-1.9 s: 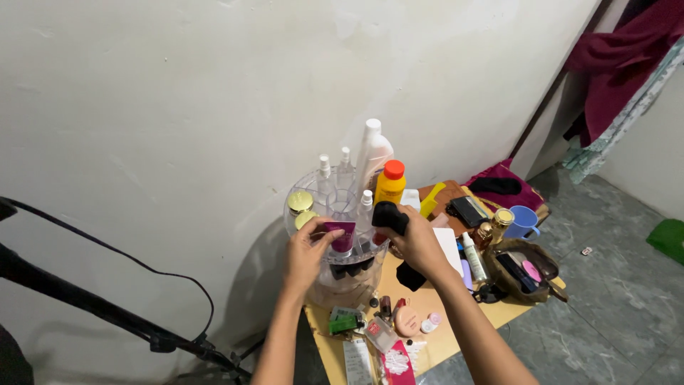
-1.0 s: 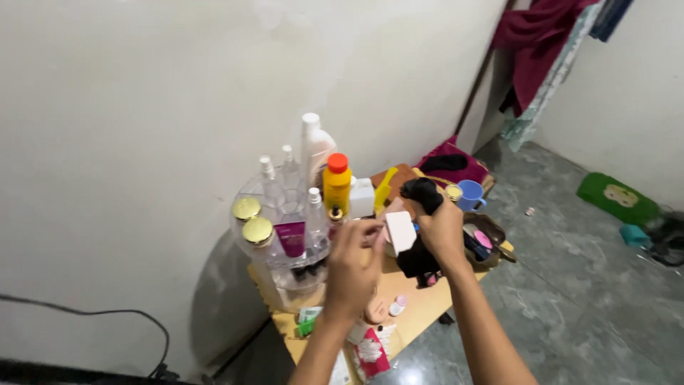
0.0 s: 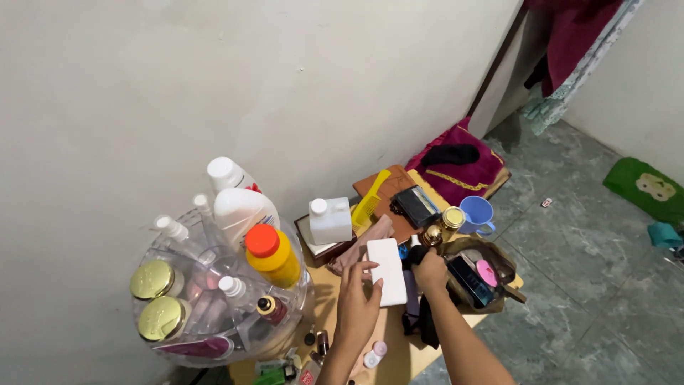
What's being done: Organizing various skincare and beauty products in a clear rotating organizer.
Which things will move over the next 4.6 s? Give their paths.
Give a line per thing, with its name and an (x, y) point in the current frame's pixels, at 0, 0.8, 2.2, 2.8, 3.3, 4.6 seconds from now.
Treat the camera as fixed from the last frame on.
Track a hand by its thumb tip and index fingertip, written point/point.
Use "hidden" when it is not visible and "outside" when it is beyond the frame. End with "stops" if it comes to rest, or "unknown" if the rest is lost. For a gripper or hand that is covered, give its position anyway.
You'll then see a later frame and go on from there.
black sock: (425, 299) (378, 362) outside (257, 376) (268, 364) (354, 345)
white spray bottle: (416, 246) (390, 314) outside (118, 316) (145, 331) hidden
left hand: (381, 282)/(375, 266) (354, 336)/(369, 296) (141, 363)/(133, 279) (204, 286)/(178, 232) (214, 296)/(193, 240) (329, 384)/(325, 331)
right hand: (413, 265)/(429, 255) (348, 368)/(423, 294) outside (213, 371)/(213, 334) (233, 367)/(235, 334) (364, 316)/(359, 294)

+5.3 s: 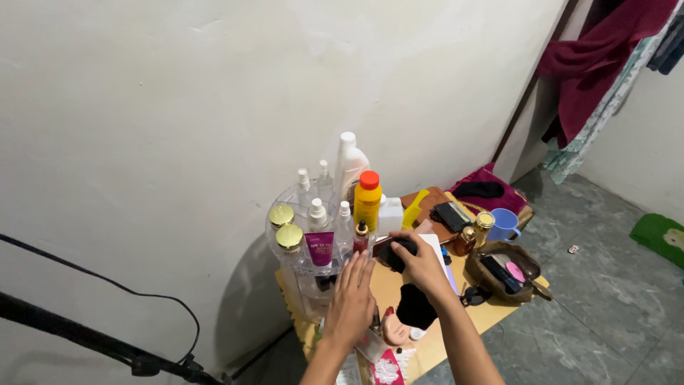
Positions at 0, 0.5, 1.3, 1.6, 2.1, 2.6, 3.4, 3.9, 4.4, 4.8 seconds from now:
black sock: (406, 280) (408, 291) (347, 283) (329, 290) (353, 277) (346, 287) (325, 298) (350, 288) (371, 280) (382, 284)
left hand: (368, 292)/(370, 258) (345, 289)/(345, 264) (284, 281)/(282, 258) (284, 284)/(269, 254) (297, 287)/(278, 253) (301, 289)/(277, 255) (300, 296)/(276, 261) (292, 300)/(273, 265) (291, 301)/(272, 266) (308, 304)/(286, 271)
right hand: (393, 245)/(390, 236) (392, 263)/(387, 249) (348, 294)/(347, 245) (331, 299)/(330, 250) (352, 286)/(349, 252) (345, 296)/(337, 259) (327, 307)/(309, 263) (351, 296)/(339, 251) (368, 283)/(361, 239) (378, 290)/(376, 245)

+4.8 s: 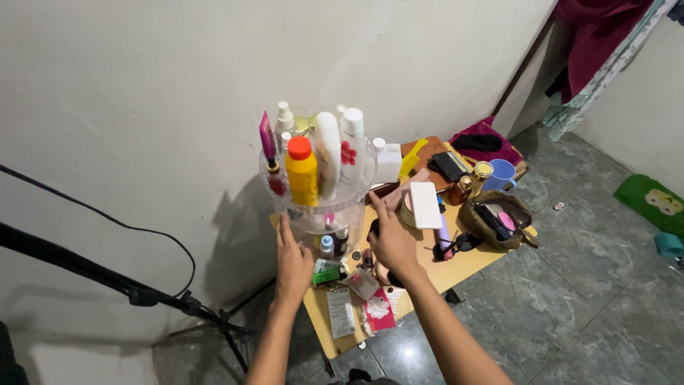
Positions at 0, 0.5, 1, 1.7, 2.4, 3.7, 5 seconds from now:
black sock: (376, 230) (351, 252) (347, 255) (384, 298) (409, 295) (410, 259) (368, 259)
small clear plastic case: (362, 283) (362, 283) (362, 283) (365, 285) (378, 242) (390, 210) (356, 207)
left hand: (301, 247)/(281, 213) (325, 252)/(304, 217) (330, 256)/(312, 220) (328, 275)/(308, 236) (364, 252)/(363, 243) (380, 201)/(403, 204) (357, 219)/(348, 215)
right hand: (372, 235)/(373, 192) (351, 255)/(337, 217) (345, 259)/(336, 221) (361, 272)/(371, 256) (377, 263)/(396, 257) (447, 173)/(415, 160) (364, 208)/(364, 215)

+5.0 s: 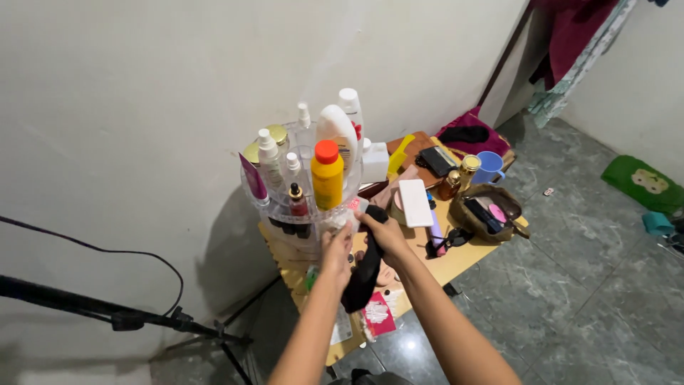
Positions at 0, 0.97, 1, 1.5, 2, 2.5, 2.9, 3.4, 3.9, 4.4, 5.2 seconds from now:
black sock: (364, 267) (399, 240) (403, 237) (462, 205) (424, 194) (408, 168) (413, 158) (503, 158) (491, 109) (467, 105) (466, 126)
clear bottle with gold cap: (468, 171) (468, 171) (468, 171) (468, 171) (466, 164) (464, 163) (489, 134) (460, 137) (438, 143) (477, 141) (470, 164)
left hand: (351, 225)/(341, 222) (377, 237)/(359, 229) (383, 236)/(363, 227) (444, 190)/(438, 176) (405, 181)/(402, 194) (415, 174)/(408, 166) (432, 166)/(427, 167) (476, 137)/(468, 139) (429, 135)/(445, 145) (456, 145)/(456, 159) (458, 154)/(447, 142)
right hand: (356, 215)/(357, 221) (398, 194)/(400, 193) (408, 190)/(407, 190) (468, 148)/(452, 160) (465, 177)/(461, 154) (459, 171)/(463, 154) (490, 142)/(489, 117) (487, 106)/(464, 117) (501, 112)/(484, 91) (478, 105)/(480, 107) (469, 96)/(468, 97)

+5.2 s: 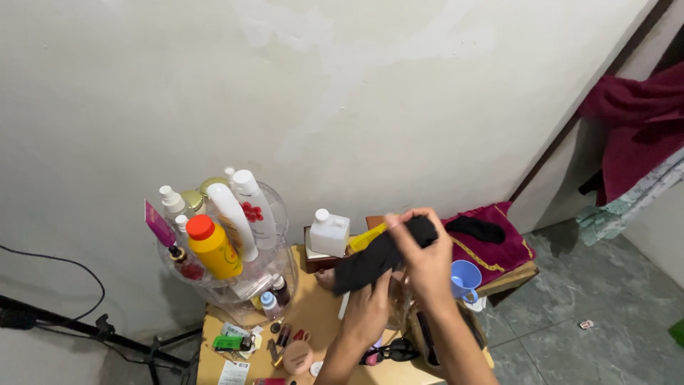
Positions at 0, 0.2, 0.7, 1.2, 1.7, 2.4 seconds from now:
black sock: (383, 255) (420, 235) (387, 277) (386, 302) (379, 292) (349, 301)
clear bottle with gold cap: (398, 294) (385, 277) (389, 285) (370, 260) (375, 255) (346, 266)
left hand: (385, 277)/(385, 257) (359, 263)/(399, 269) (375, 267)/(410, 295) (326, 243)/(359, 262) (271, 258)/(294, 260) (218, 283)/(241, 288)
right hand: (391, 222)/(401, 219) (434, 211)/(413, 196) (418, 230)/(408, 226) (376, 261)/(387, 222) (384, 251)/(393, 228) (342, 267)/(360, 245)

